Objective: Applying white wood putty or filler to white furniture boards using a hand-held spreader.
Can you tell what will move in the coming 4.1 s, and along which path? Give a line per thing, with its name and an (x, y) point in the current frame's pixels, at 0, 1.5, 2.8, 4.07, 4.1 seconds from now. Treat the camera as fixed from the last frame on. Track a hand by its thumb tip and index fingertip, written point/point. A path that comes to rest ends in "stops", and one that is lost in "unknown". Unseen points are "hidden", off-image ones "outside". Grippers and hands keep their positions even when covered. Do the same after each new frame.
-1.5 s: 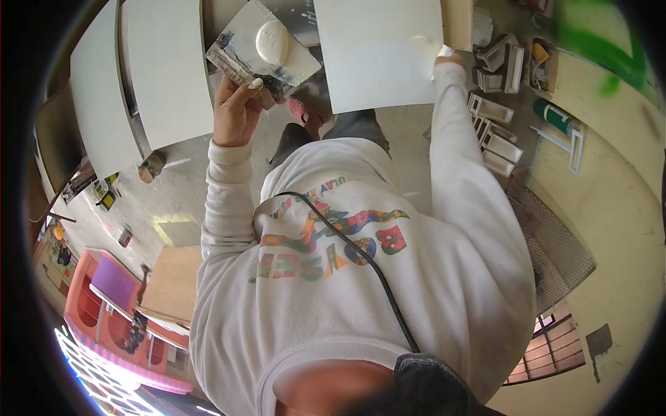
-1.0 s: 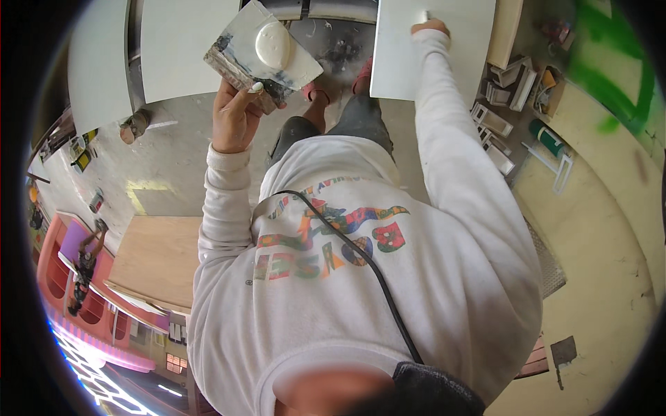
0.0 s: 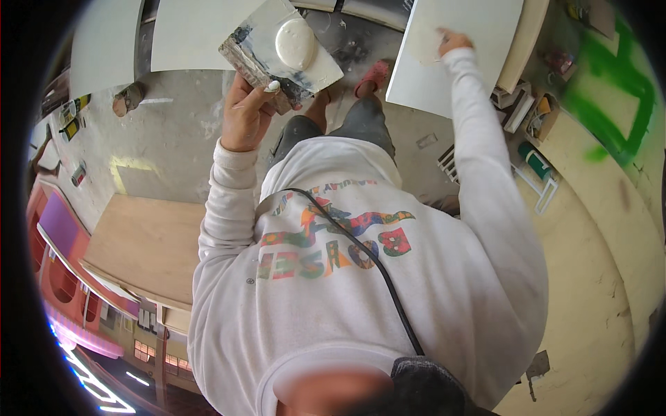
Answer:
wide metal scraper loaded with white putty: (281, 54) (308, 51) (303, 54) (291, 101) (293, 100)
small metal putty spreader: (441, 37) hidden hidden (472, 37) (473, 36)
left hand: (270, 84)/(272, 59) (290, 84)/(298, 53) (294, 93)/(290, 64) (278, 142)/(278, 107) (280, 141)/(280, 106)
right hand: (445, 42)/(436, 29) (449, 60)/(450, 56) outside (475, 55)/(472, 41) (472, 51)/(472, 39)

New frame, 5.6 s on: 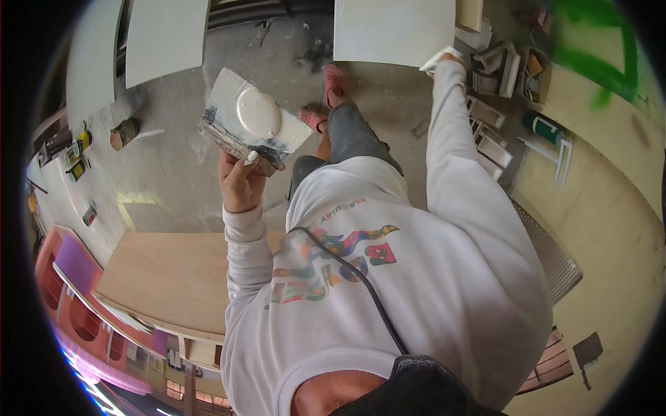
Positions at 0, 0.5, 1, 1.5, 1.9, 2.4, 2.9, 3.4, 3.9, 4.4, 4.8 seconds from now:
wide metal scraper loaded with white putty: (253, 121) (254, 107) (253, 104) (265, 70) (314, 48) (317, 40) (273, 105) (285, 62) (295, 62) (256, 96) (217, 152)
small metal putty spreader: (437, 59) (395, 21) (391, 44) (387, 68) (445, 63) (410, 56) outside outside (432, 10) (408, 12) (354, 25)
left hand: (254, 152)/(251, 121) (251, 145)/(246, 113) (253, 143)/(244, 111) (257, 110)/(252, 79) (300, 85)/(306, 49) (299, 90)/(301, 41) (270, 132)/(266, 101) (278, 86)/(275, 64) (286, 89)/(281, 58) (244, 139)/(244, 99) (219, 186)/(215, 152)
right hand: (445, 60)/(447, 57) (394, 37)/(397, 35) outside (398, 68)/(392, 63) (437, 82)/(445, 67) (434, 64)/(416, 46) outside outside (441, 25)/(432, 20) (412, 23)/(402, 8) (368, 26)/(361, 21)

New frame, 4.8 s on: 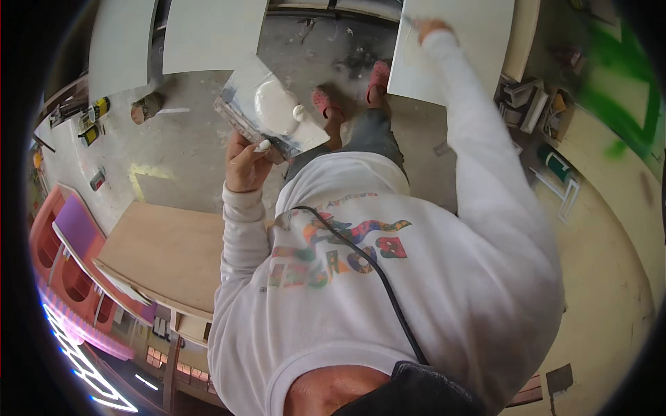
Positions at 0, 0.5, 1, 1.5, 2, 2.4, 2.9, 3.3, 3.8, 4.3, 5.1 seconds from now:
wide metal scraper loaded with white putty: (268, 110) (370, 34) (364, 16) (313, 33) (298, 46) (307, 48) (316, 52) (305, 52) (286, 57) (272, 66) (286, 57)
small metal putty spreader: (412, 23) (464, 87) (467, 82) (488, 110) (388, 88) (469, 107) (472, 102) (441, 78) (435, 69) (394, 73) (395, 95)
left hand: (263, 145)/(265, 110) (349, 61)/(360, 38) (345, 45)/(353, 20) (293, 61)/(306, 34) (271, 73)/(287, 48) (279, 75)/(297, 48) (285, 80)/(305, 52) (277, 84)/(295, 55) (265, 87)/(278, 58) (253, 96)/(265, 67) (263, 92)/(275, 62)
right hand: (426, 27)/(420, 20) (482, 100)/(473, 82) (471, 98)/(471, 85) (479, 113)/(482, 115) (395, 100)/(396, 86) (461, 120)/(471, 108) (466, 111)/(470, 108) (438, 88)/(441, 89) (438, 77)/(441, 74) (410, 84)/(402, 70) (415, 100)/(407, 86)

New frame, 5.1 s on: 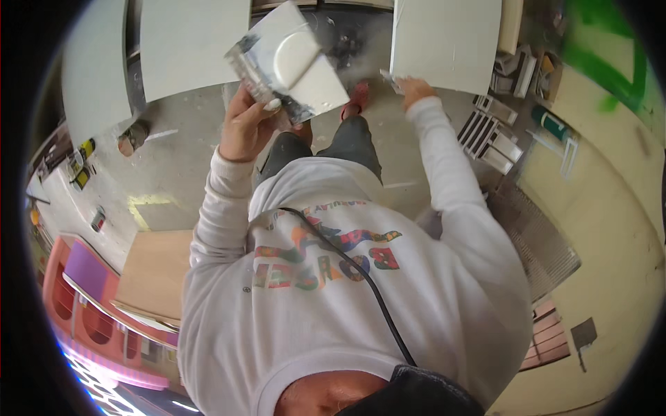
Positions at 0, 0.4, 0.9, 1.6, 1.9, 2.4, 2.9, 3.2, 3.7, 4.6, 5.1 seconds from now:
wide metal scraper loaded with white putty: (286, 63) (398, 15) (315, 18) (328, 93) (334, 114) (323, 168) (320, 179) (331, 166) (334, 159) (399, 144) (440, 165)
small metal putty spreader: (392, 81) (472, 92) (475, 9) (391, 71) outside (380, 87) (413, 86) (434, 87) (471, 26) (464, 16) (484, 120)
left hand: (269, 105)/(274, 71) (378, 52)/(394, 13) (306, 69)/(305, 21) (331, 137)/(316, 102) (338, 160)/(325, 121) (332, 203)/(318, 170) (328, 214)/(315, 183) (333, 201)/(325, 169) (343, 203)/(323, 158) (402, 189)/(388, 149) (436, 196)/(430, 166)
right hand: (414, 84)/(403, 71) (477, 113)/(486, 102) (480, 18)/outside (398, 78)/(389, 73) outside (408, 81)/(393, 69) (450, 6)/outside (440, 95)/(437, 83) (480, 37)/(464, 20) (469, 26)/(460, 17) (497, 128)/(489, 118)

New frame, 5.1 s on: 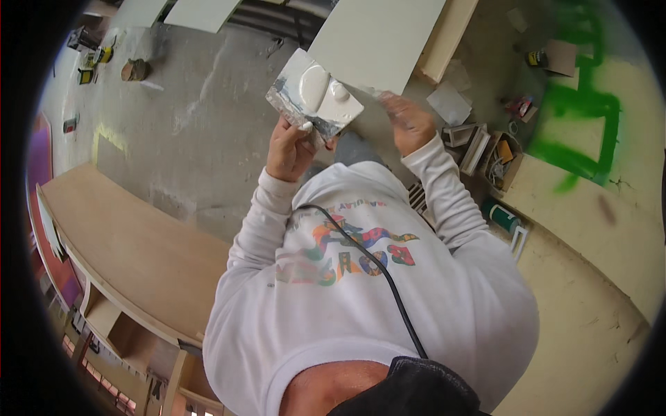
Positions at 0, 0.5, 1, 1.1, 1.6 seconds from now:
wide metal scraper loaded with white putty: (314, 96) (278, 111) (332, 65) (333, 67) (341, 84)
small metal putty spreader: (383, 100) (431, 8) (397, 46) outside (374, 118)
left hand: (303, 125)/(308, 101) (283, 135)/(273, 112) (343, 84)/(326, 70) (346, 85)/(328, 70) (355, 106)/(336, 88)
right hand: (398, 114)/(387, 97) (432, 13)/(427, 7) (407, 50)/(393, 44) (406, 7)/(399, 2) (391, 114)/(380, 113)

